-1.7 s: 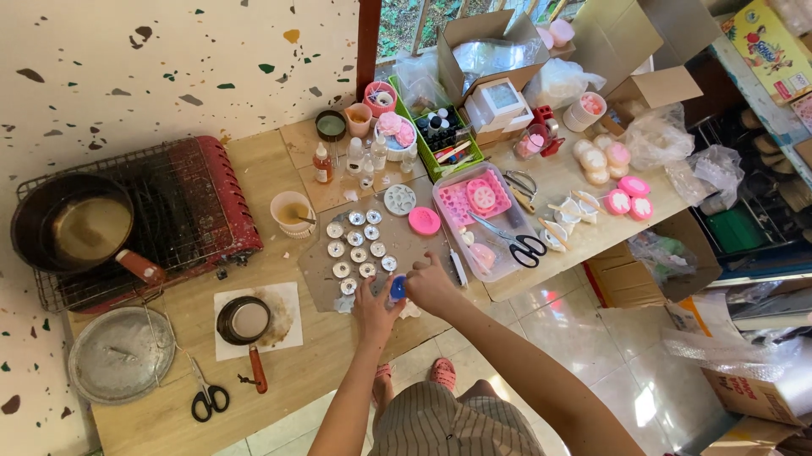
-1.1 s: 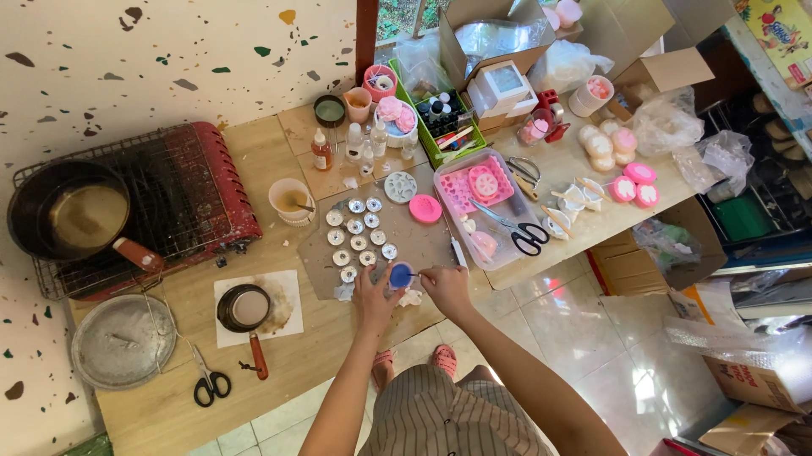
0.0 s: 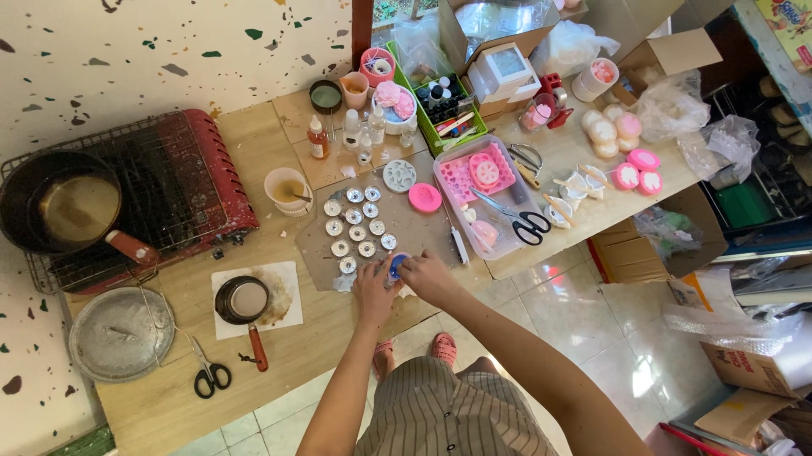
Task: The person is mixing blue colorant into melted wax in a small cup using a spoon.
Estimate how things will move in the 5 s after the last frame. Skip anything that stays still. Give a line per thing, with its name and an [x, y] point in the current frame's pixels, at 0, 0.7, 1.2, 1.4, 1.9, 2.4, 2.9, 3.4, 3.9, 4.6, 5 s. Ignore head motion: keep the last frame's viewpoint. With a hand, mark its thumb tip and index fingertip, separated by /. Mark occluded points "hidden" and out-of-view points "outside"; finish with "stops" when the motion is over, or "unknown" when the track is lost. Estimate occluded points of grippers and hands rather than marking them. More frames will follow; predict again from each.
long metal spoon: [301, 198] [301, 198] [301, 198] [301, 198] [301, 198] [301, 198] [301, 198] [301, 198] [305, 193] [286, 174] [283, 169]
left hand: [404, 281]/[392, 253] [402, 279]/[387, 254] [404, 279]/[389, 256] [405, 279]/[390, 257] [405, 280]/[391, 257] [405, 280]/[391, 257] [406, 279]/[392, 257] [403, 280]/[385, 254] [377, 277]/[358, 261] [301, 192]/[270, 178] [303, 195]/[258, 168]
right hand: [411, 277]/[409, 273] [408, 271]/[410, 269] [410, 269]/[413, 268] [413, 268]/[417, 268] [416, 271]/[419, 269] [416, 271]/[419, 269] [414, 273]/[417, 270] [411, 259]/[416, 237] [315, 210]/[310, 183] [290, 173]/[285, 170] [291, 167]/[283, 161]

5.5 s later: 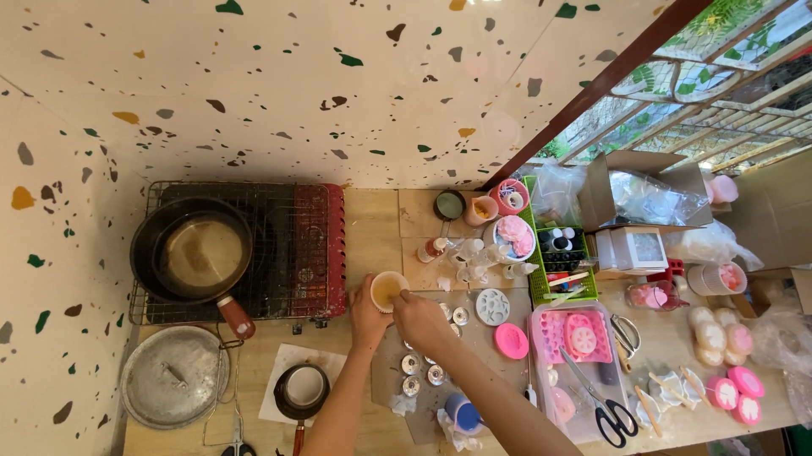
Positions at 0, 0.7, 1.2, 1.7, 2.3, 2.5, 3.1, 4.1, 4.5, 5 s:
plastic cup of yellow wax: [388, 291] [481, 377] [514, 394] [551, 414] [428, 272] [420, 277] [413, 282] [403, 287] [402, 287] [394, 285]
long metal spoon: [395, 296] [579, 397] [577, 420] [575, 451] [437, 262] [423, 271] hidden [402, 283] [404, 293] [409, 297]
left hand: [398, 309]/[371, 273] [455, 359]/[432, 299] unknown
right hand: [402, 308]/[401, 299] [690, 436]/[675, 411] unknown

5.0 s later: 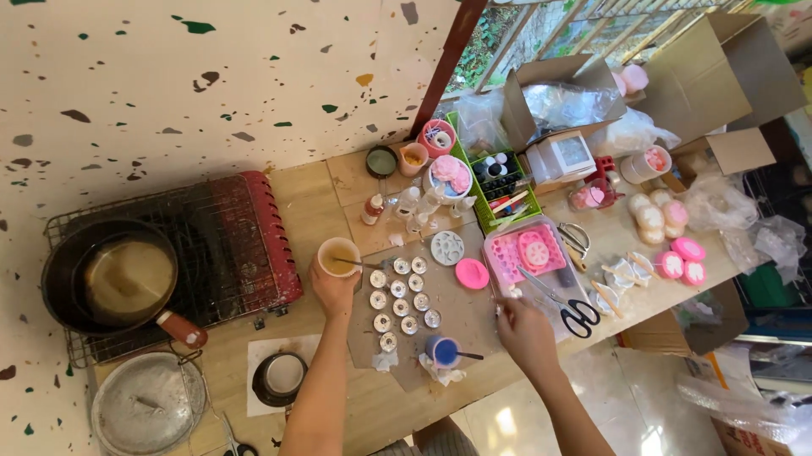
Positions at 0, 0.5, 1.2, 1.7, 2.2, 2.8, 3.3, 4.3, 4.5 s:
small blue-stained metal spoon: [467, 355] [464, 362] [468, 374] hidden hidden hidden hidden hidden [468, 379]
left hand: [359, 269]/[325, 251] [427, 359]/[406, 332] [459, 374]/[447, 340] [459, 378]/[448, 343] [459, 379]/[449, 345] [459, 381]/[448, 345] [457, 379]/[447, 346] [456, 380]/[446, 345] [456, 380]/[438, 347]
right hand: [498, 316]/[495, 302] [460, 361]/[458, 350] [466, 372]/[458, 362] [464, 370]/[457, 362] [466, 376]/[465, 374] [466, 376]/[468, 375] [466, 375]/[464, 372] stops

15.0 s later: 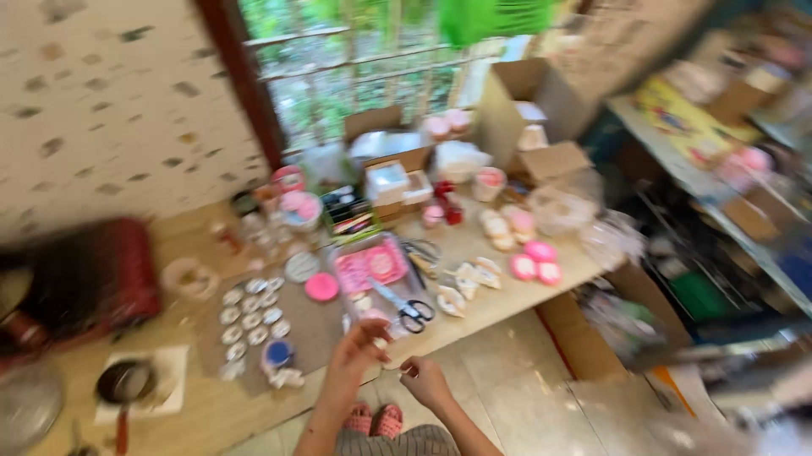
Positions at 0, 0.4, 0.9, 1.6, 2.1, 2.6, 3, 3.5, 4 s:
small cup of blue wax: [278, 355] [278, 355] [279, 374] [246, 387] [249, 383] [249, 383] [253, 381] [257, 380] [261, 376]
small blue-stained metal spoon: hidden hidden [312, 374] hidden hidden [285, 368] [286, 369] [285, 369] [342, 373]
left hand: [377, 350]/[385, 329] [240, 368]/[238, 355] [294, 389]/[279, 364] [290, 387]/[288, 360] stops
right hand: [404, 379]/[407, 372] [391, 385]/[391, 371] [315, 379]/[314, 364] [286, 375]/[285, 375] [289, 374]/[288, 374] [290, 374]/[289, 374] [292, 377]/[290, 375] [303, 381]/[295, 373] [374, 364]/[369, 362]

